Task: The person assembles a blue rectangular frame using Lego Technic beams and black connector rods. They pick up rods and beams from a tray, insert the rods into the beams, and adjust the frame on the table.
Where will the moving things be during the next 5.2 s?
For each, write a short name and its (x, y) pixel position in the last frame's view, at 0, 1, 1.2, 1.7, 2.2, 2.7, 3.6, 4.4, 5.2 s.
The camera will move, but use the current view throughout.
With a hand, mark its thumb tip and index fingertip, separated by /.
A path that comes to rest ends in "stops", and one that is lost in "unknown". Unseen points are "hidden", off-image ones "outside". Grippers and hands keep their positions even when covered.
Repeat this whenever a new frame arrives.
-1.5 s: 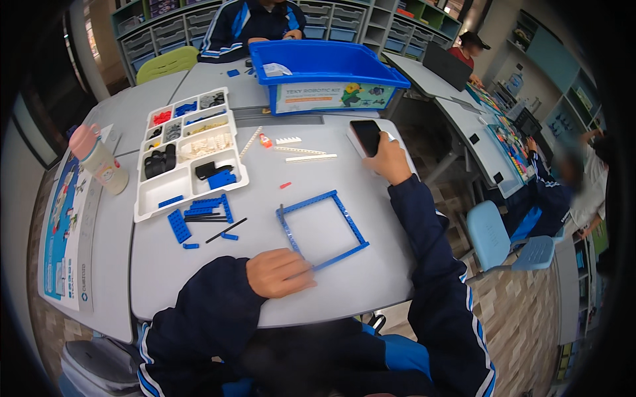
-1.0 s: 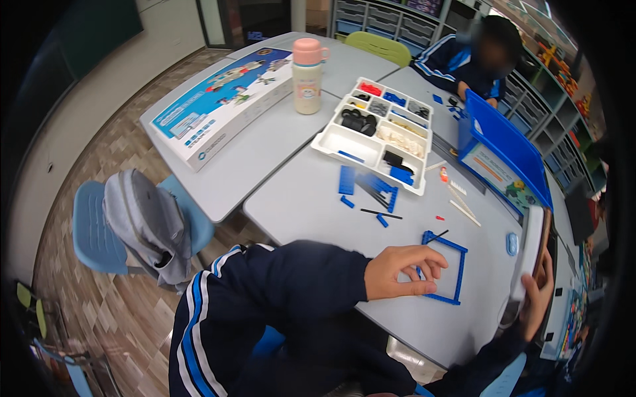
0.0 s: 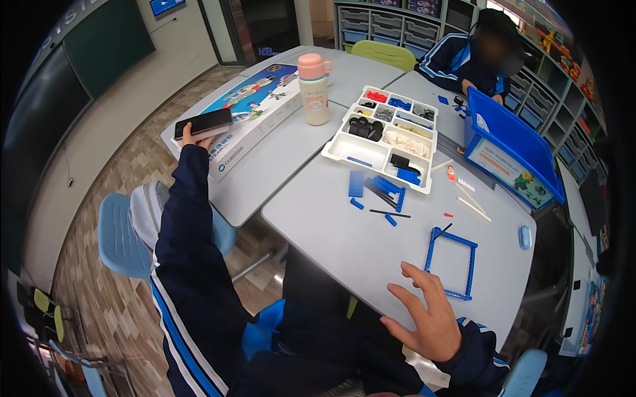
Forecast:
black smartphone: (204, 124) (220, 125) stops
left hand: (188, 121)/(194, 123) (412, 303)/(428, 285) (423, 299)/(441, 274) (412, 297)/(427, 277) (411, 299)/(426, 282) (413, 294)/(428, 281) (411, 295)/(426, 281) (406, 284)/(410, 285) (408, 285)/(410, 287)
right hand: (386, 321)/(393, 287) (476, 285)/(480, 275) (464, 296)/(468, 286) (425, 297)/(430, 285) (425, 303)/(431, 295) (426, 300)/(430, 293) (426, 301)/(431, 297) (413, 299)/(416, 294) (421, 294)/(425, 289)

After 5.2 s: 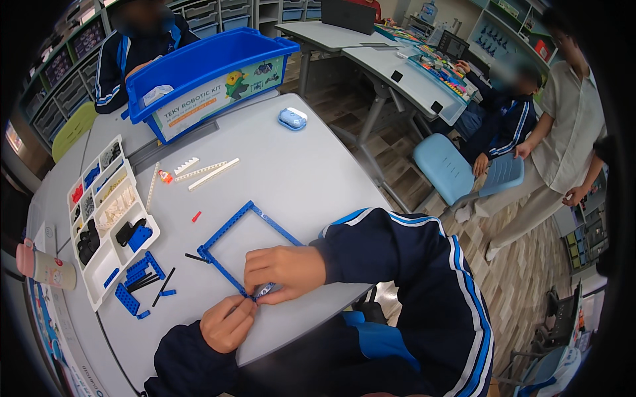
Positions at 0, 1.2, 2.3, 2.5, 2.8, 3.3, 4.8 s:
left hand: (249, 306)/(250, 310) (250, 303)/(248, 295) (254, 307)/(242, 286) (255, 307)/(243, 285) (256, 308)/(240, 284) (249, 305)/(235, 285) (244, 305)/(232, 287)
right hand: (264, 300)/(260, 295) (270, 283)/(257, 276) (269, 296)/(254, 291) (269, 296)/(256, 292) (270, 298)/(254, 290) (259, 302)/(254, 294) (254, 307)/(251, 294)

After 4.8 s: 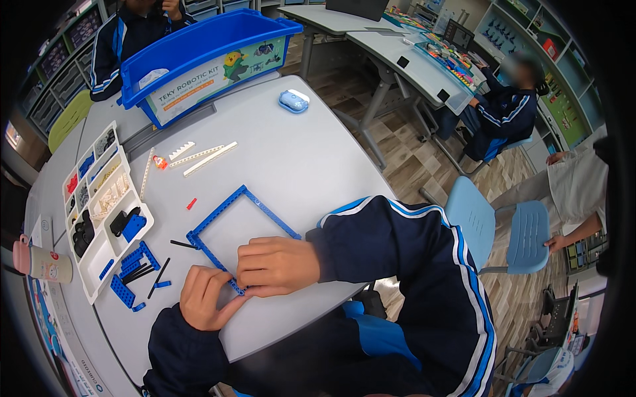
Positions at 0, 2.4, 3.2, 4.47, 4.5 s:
blue rectangular Lego beam frame: (243, 239) (243, 239) (245, 239) (250, 226) (251, 227)
left hand: (241, 296)/(229, 278) (239, 295)/(228, 277) (240, 296)/(229, 278) (188, 254)/(172, 249) (182, 256)/(167, 252)

